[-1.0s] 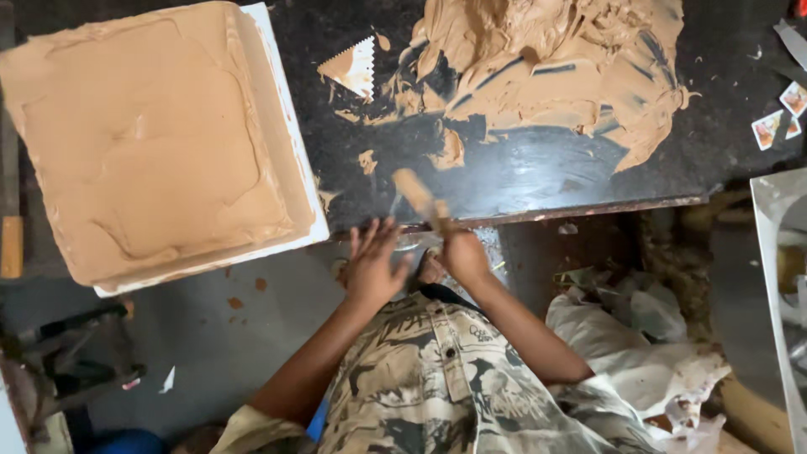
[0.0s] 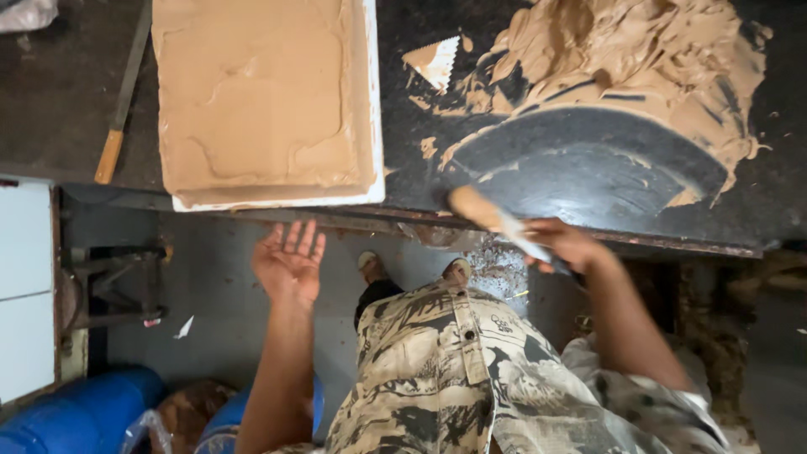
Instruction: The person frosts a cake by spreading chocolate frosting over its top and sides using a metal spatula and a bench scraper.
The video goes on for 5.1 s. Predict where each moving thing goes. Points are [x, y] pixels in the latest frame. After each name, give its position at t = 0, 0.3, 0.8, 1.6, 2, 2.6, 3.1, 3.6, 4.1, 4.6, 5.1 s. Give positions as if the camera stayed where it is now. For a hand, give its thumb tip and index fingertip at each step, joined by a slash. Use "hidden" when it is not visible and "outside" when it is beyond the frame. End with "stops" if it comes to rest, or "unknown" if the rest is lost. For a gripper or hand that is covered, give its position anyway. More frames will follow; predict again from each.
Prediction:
square chocolate-frosted cake on white board: [265, 95] [285, 98] [303, 102] [322, 93] [346, 91] [340, 80] [362, 81] [361, 92] [365, 83] [356, 90] [362, 99]
long metal spatula with black handle: [520, 235] [567, 221] [599, 223] [380, 203] [360, 191] [216, 173] [112, 69] [135, 47] [236, 155] [257, 175] [276, 204]
left hand: [272, 235]/[283, 225] [191, 249]/[218, 229] [215, 228]/[255, 215] [235, 225]/[273, 218] [292, 232]/[317, 229] [296, 237]/[320, 229] [307, 238]/[333, 229] [309, 247]/[337, 235] [313, 238]/[343, 240] [301, 243]/[331, 238] [290, 241]/[320, 232]
right hand: [528, 237]/[518, 225] [563, 229]/[567, 227] [597, 240]/[598, 242] [410, 231]/[403, 227] [377, 219]/[370, 213] [227, 194]/[219, 177] [124, 64]/[127, 55] [141, 42]/[150, 39] [237, 152]/[250, 149] [263, 206]/[264, 201] [281, 240]/[280, 221]

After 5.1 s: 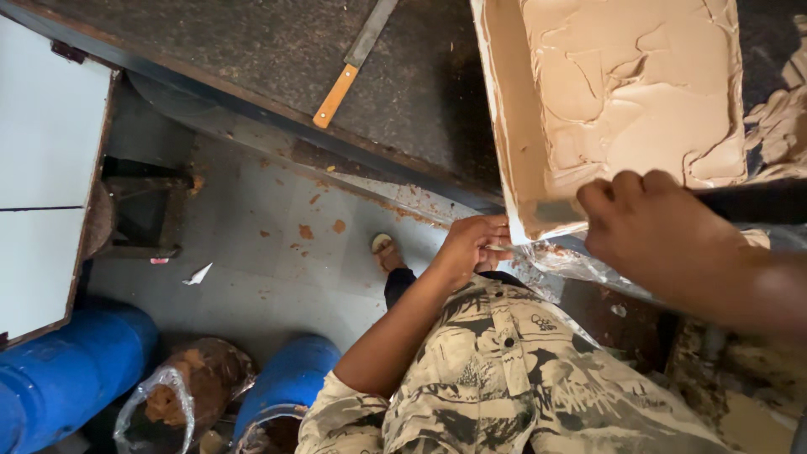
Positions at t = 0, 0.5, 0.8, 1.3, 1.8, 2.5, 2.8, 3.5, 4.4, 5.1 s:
square chocolate-frosted cake on white board: [614, 101] [614, 110] [613, 109] [613, 98] [615, 104] [615, 113] [620, 104] [625, 101] [600, 105] [582, 106]
long metal spatula with black handle: [656, 206] [631, 77] outside outside [557, 68] [658, 197] [657, 113] [644, 134] [631, 92] [642, 98]
left hand: [492, 225]/[515, 222] [501, 231]/[517, 226] [497, 233]/[517, 229] [499, 231]/[520, 231] [493, 229]/[516, 230] [490, 229]/[512, 226] [473, 225]/[494, 211] [431, 182]/[458, 167] [430, 152]/[467, 139] [454, 182]/[496, 178]
right hand: [655, 246]/[646, 224] [634, 115]/[619, 87] [598, 24]/[599, 13] outside [600, 61]/[596, 62] [635, 239]/[637, 228] [675, 149]/[646, 118] [600, 193]/[593, 183] [590, 144]/[583, 136] [599, 165]/[588, 154]

